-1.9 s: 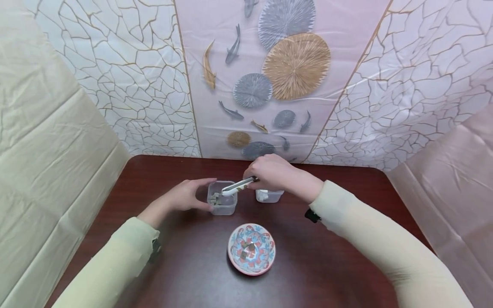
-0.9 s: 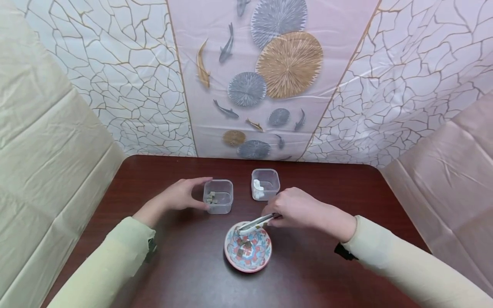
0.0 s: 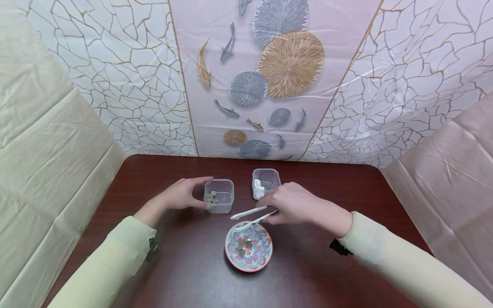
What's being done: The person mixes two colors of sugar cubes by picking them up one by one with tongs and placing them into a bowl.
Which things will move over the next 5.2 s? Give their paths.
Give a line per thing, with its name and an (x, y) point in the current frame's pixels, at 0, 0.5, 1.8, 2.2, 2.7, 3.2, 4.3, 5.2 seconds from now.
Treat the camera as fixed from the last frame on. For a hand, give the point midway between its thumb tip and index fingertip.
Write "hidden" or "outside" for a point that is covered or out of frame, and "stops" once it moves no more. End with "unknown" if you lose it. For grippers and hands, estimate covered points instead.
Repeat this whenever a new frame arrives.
white tongs: (253, 217) (236, 190) (219, 193) (219, 192) (230, 187) (251, 206) (255, 232) (237, 190)
brown sugar cube: hidden hidden hidden (208, 200) (213, 195) (233, 214) (237, 242) (237, 242)
right hand: (268, 215) (250, 188) (235, 189) (234, 189) (244, 185) (266, 202) (270, 227) (251, 188)

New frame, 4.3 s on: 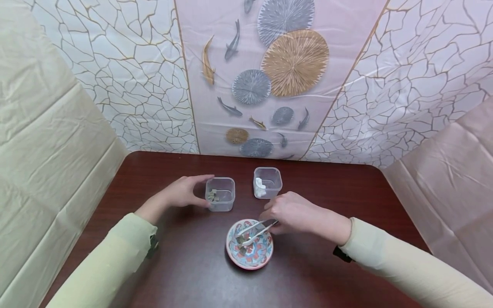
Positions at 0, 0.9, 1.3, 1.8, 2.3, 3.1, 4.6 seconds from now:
white tongs: (257, 230) (239, 188) (229, 184) (225, 189) (223, 191) (220, 191) (253, 204)
brown sugar cube: hidden hidden hidden hidden hidden (211, 199) (233, 213)
right hand: (272, 225) (253, 186) (243, 181) (240, 184) (236, 185) (233, 184) (267, 203)

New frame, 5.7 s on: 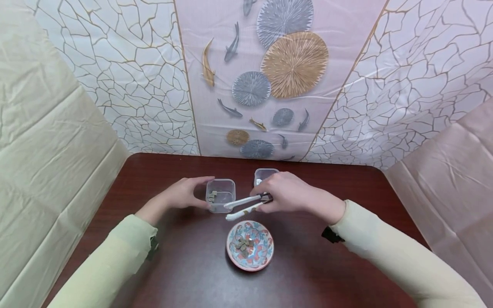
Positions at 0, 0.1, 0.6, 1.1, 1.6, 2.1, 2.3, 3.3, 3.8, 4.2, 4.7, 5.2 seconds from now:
white tongs: (246, 206) (243, 199) (230, 186) (226, 191) (223, 193) (222, 193) (221, 194) (228, 186) (242, 190) (252, 207) (256, 227) (257, 228)
brown sugar cube: hidden hidden hidden hidden hidden hidden (213, 201) (213, 194) (225, 198) (234, 215) (240, 235) (240, 237)
right hand: (261, 204) (258, 198) (245, 183) (241, 188) (239, 192) (236, 189) (236, 190) (242, 185) (256, 188) (268, 205) (274, 224) (273, 225)

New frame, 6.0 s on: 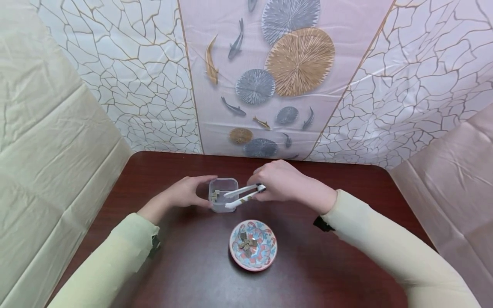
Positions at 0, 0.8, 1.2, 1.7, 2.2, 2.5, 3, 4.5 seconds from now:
white tongs: (243, 196) (224, 190) (223, 192) stops
right hand: (259, 193) (238, 187) (237, 188) (238, 188) (236, 189) (238, 190) (237, 190) (234, 189)

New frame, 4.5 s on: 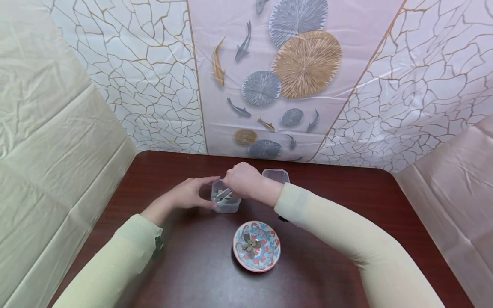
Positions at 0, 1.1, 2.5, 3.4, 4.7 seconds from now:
white tongs: (225, 194) (229, 190) (267, 222) (245, 194) (224, 194)
brown sugar cube: (216, 199) (218, 195) (252, 232) (252, 245) (252, 245)
right hand: (238, 189) (248, 186) (288, 218) (261, 192) (238, 188)

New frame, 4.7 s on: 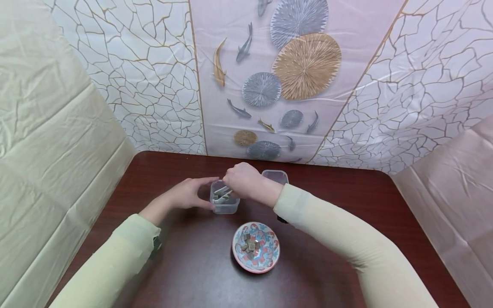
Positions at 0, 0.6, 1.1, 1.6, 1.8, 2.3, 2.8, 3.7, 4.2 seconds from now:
white tongs: (223, 194) (222, 193) (223, 194) (226, 189) (231, 188) (250, 192) (266, 217) (259, 208) (234, 188)
brown sugar cube: hidden hidden (215, 199) (215, 194) (217, 194) (233, 198) (248, 224) (259, 242) (259, 242)
right hand: (237, 188) (235, 188) (234, 188) (241, 188) (248, 187) (267, 193) (284, 215) (274, 205) (253, 187)

